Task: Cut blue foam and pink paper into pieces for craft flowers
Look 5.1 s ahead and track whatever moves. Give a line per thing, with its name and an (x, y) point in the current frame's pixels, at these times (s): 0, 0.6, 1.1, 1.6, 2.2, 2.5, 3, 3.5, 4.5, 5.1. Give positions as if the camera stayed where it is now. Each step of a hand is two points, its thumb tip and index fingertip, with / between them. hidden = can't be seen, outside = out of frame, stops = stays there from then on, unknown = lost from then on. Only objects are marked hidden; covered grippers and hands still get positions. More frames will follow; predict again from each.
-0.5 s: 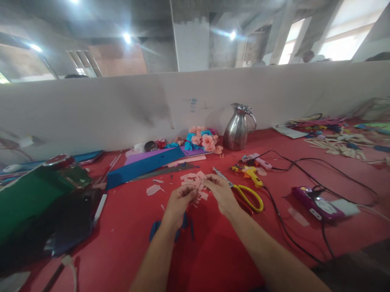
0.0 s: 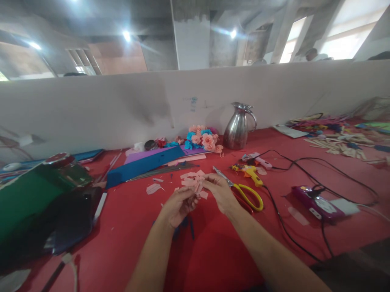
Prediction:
thin stick wrapped in pink paper: (197, 187) (198, 187) (198, 187) (192, 181) (189, 184) stops
left hand: (197, 191)/(195, 192) (198, 191)/(198, 194) (200, 190)/(200, 195) (192, 184)/(191, 183) (189, 183)/(188, 183) (191, 184)/(189, 184) (192, 185)/(191, 184) (191, 186)/(189, 186) (192, 187)/(189, 189) (193, 189)/(187, 191)
right hand: (199, 181)/(199, 185) (199, 181)/(200, 185) (198, 186)/(200, 187) (192, 188)/(191, 190) (193, 189)/(192, 188) (194, 187)/(194, 190) (194, 187)/(193, 190) (192, 189)/(191, 192) (191, 189)/(189, 194) (189, 189)/(191, 197)

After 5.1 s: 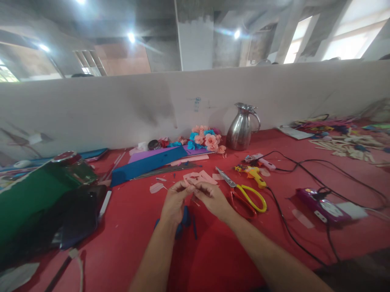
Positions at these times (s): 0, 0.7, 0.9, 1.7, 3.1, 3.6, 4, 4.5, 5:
scissors with yellow and red handles: (242, 191) (242, 191) (242, 191) (242, 191) (242, 191) (242, 191) (242, 191) (235, 187) (241, 186)
left hand: (196, 188)/(191, 190) (180, 178)/(181, 179) (185, 180)/(185, 176) (188, 182)/(190, 184) (192, 184)/(192, 184) (203, 191)/(204, 192) (200, 189)/(201, 195) (197, 187)/(201, 188) (195, 186)/(196, 188)
right hand: (192, 189)/(194, 197) (194, 192)/(193, 198) (196, 191)/(194, 195) (196, 192)/(193, 195) (194, 193)/(191, 196) (198, 186)/(198, 187) (208, 175)/(207, 178) (234, 194)/(233, 185) (245, 204)/(241, 182)

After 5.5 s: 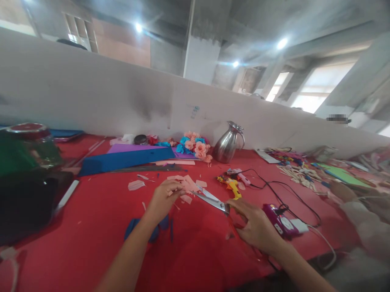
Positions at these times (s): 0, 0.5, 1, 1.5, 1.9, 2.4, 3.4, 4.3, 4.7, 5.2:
thin stick wrapped in pink paper: (185, 187) (186, 189) (187, 190) (172, 185) (177, 184) (171, 179) (146, 184) (159, 189) (159, 189) (160, 193)
scissors with yellow and red handles: (225, 208) (227, 210) (230, 212) (217, 197) (223, 197) stops
small blue petal piece: hidden hidden hidden hidden hidden hidden (165, 219) (167, 215) (168, 207) (167, 204)
left hand: (185, 191)/(186, 195) (186, 192)/(187, 196) (185, 192)/(186, 196) (178, 185)/(176, 185) (182, 187)/(179, 186) (177, 184)/(174, 185) (150, 182)/(147, 185) (162, 191)/(158, 195) (164, 191)/(160, 197) (169, 203)/(163, 197)
right hand: (228, 227)/(226, 208) (230, 235)/(226, 209) (237, 227)/(229, 212) (220, 202)/(217, 196) (193, 189)/(189, 185) (185, 185)/(182, 185) (171, 211)/(171, 215) (173, 215)/(173, 217) (174, 209)/(174, 211) (174, 207)/(174, 208)

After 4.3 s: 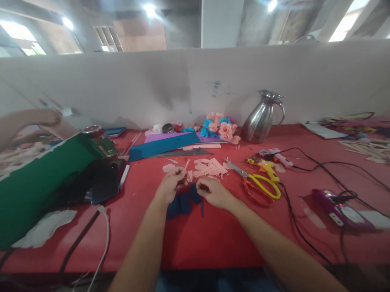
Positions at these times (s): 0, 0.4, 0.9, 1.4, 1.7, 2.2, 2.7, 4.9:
thin stick wrapped in pink paper: (185, 170) (185, 170) (186, 174) (180, 171) (185, 172) (187, 171) (182, 168) (203, 180)
small blue petal piece: (195, 192) (195, 186) (194, 183) (196, 178) (194, 175) (198, 174) (194, 170) (215, 197)
yellow hot glue gun: (266, 166) (266, 166) (266, 166) (266, 166) (266, 166) (266, 166) (266, 166) (275, 157)
left hand: (188, 171)/(185, 176) (189, 172)/(187, 177) (195, 183)/(190, 177) (191, 172)/(189, 180) (198, 176)/(195, 179) (200, 177)/(197, 177) (198, 171)/(194, 172) (212, 189)/(211, 190)
right hand: (200, 193)/(200, 194) (201, 188)/(201, 189) (200, 185)/(200, 187) (202, 181)/(201, 183) (198, 182)/(198, 177) (200, 175)/(202, 177) (199, 169)/(202, 172) (271, 165)/(274, 164)

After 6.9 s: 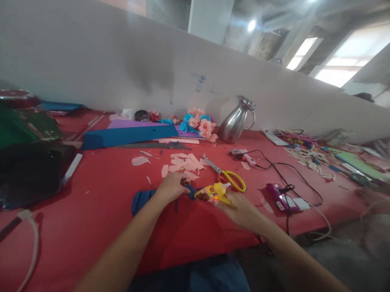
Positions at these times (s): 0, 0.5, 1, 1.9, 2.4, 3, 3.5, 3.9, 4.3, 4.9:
thin stick wrapped in pink paper: (185, 179) (184, 179) (184, 179) (182, 174) (175, 166) (182, 168) (185, 164) stops
small blue petal piece: (190, 192) (191, 192) (192, 193) (191, 186) (186, 167) (193, 158) (190, 160) (187, 161) stops
yellow hot glue gun: (216, 192) (217, 191) (220, 191) (227, 169) (232, 170) stops
left hand: (188, 191)/(186, 188) (188, 191)/(186, 187) (188, 191)/(185, 188) (187, 184)/(188, 181) (181, 170)/(179, 168) (187, 168)/(186, 171) (186, 172)/(184, 172) stops
right hand: (214, 201)/(211, 196) (216, 198)/(219, 201) (219, 198)/(223, 202) (219, 174)/(214, 165) (190, 165)/(190, 171) (197, 159)/(197, 160) (193, 160)/(191, 162) stops

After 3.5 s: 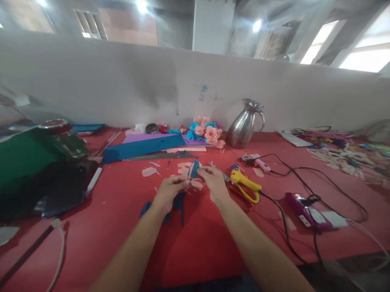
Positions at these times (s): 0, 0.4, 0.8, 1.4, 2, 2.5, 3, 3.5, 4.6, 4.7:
small blue petal piece: (195, 170) (192, 171) (192, 171) (192, 172) (194, 175) (194, 176) (195, 177) (195, 178) (182, 169) (182, 168)
right hand: (198, 170)/(197, 171) (196, 171)/(196, 172) (196, 172)/(197, 174) (196, 172)/(198, 174) (196, 171)/(194, 172) (195, 172)/(194, 173) (193, 174)/(192, 175) (193, 175)/(192, 174) (185, 182)/(184, 183) (185, 182)/(185, 182)

